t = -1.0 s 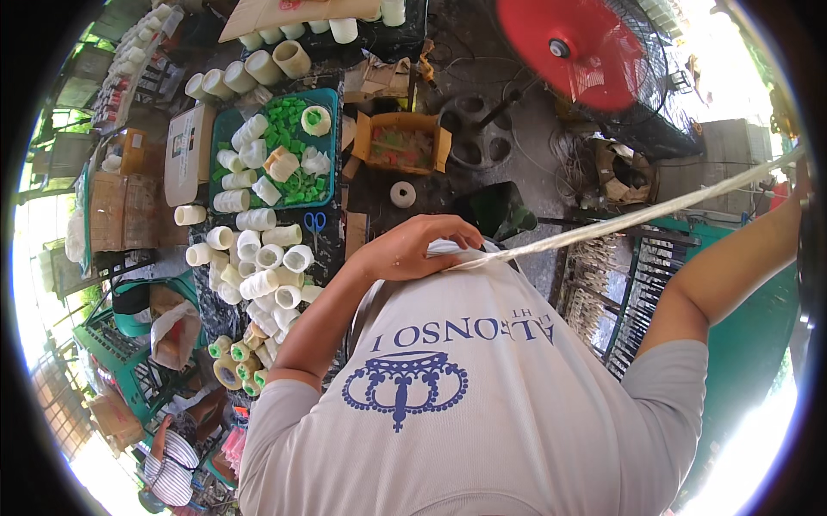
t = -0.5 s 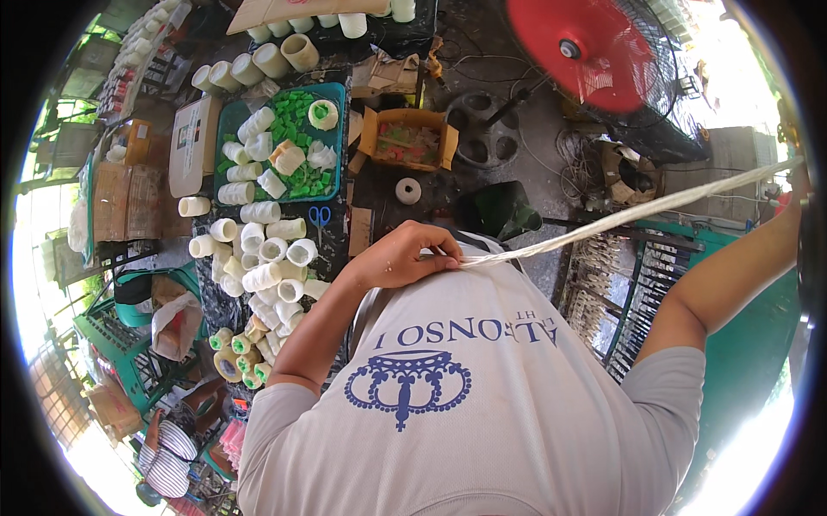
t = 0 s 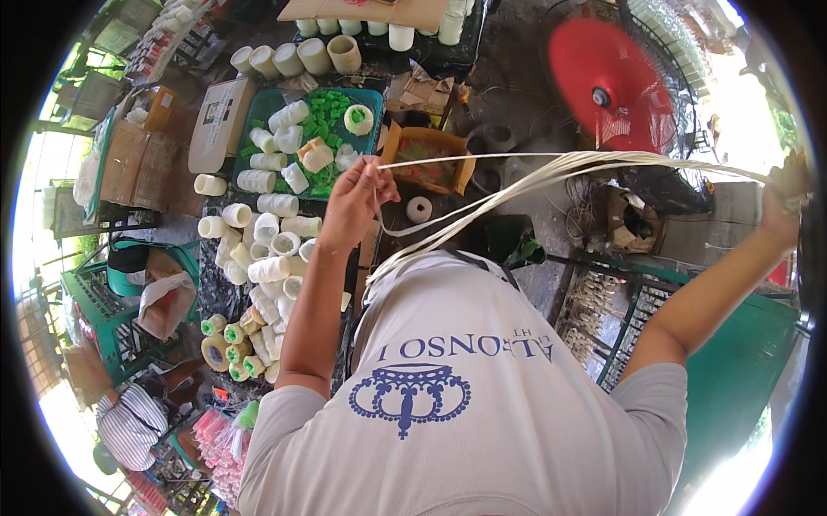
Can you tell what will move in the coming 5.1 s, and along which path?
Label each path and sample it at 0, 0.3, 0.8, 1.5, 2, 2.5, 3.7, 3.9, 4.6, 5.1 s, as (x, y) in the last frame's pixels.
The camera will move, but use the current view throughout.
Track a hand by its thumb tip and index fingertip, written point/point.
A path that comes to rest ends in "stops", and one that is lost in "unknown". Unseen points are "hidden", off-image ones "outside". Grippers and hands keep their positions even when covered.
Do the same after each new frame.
bundle of white wick strings: (569, 163) (557, 104) (543, 166) (434, 28) (331, 56) (247, 127) (202, 198) (218, 222) (224, 275) (201, 451)
left hand: (369, 165)/(381, 170) (295, 129)/(311, 125) (324, 123)/(321, 130) (341, 223)/(382, 238) (228, 277)/(236, 278) (99, 143)/(132, 136) (124, 394)/(129, 383) (148, 408)/(153, 398) (188, 443)/(189, 434) (166, 287)/(177, 288)

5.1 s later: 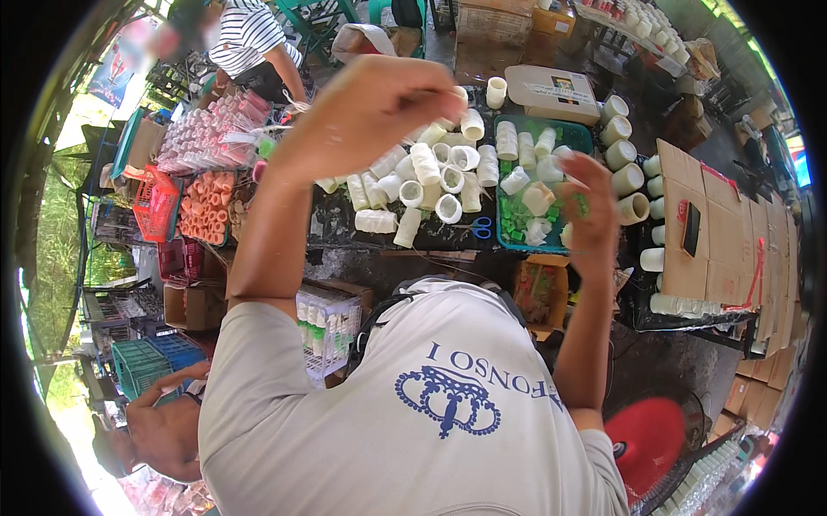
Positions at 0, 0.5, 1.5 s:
bundle of white wick strings: (274, 130) (405, 73) hidden
left hand: (457, 103)/(449, 109) (207, 31)/(223, 24) (442, 164)/(437, 169)
right hand: (558, 184)/(569, 154) (565, 175)/(564, 186) (581, 246)/(594, 246)

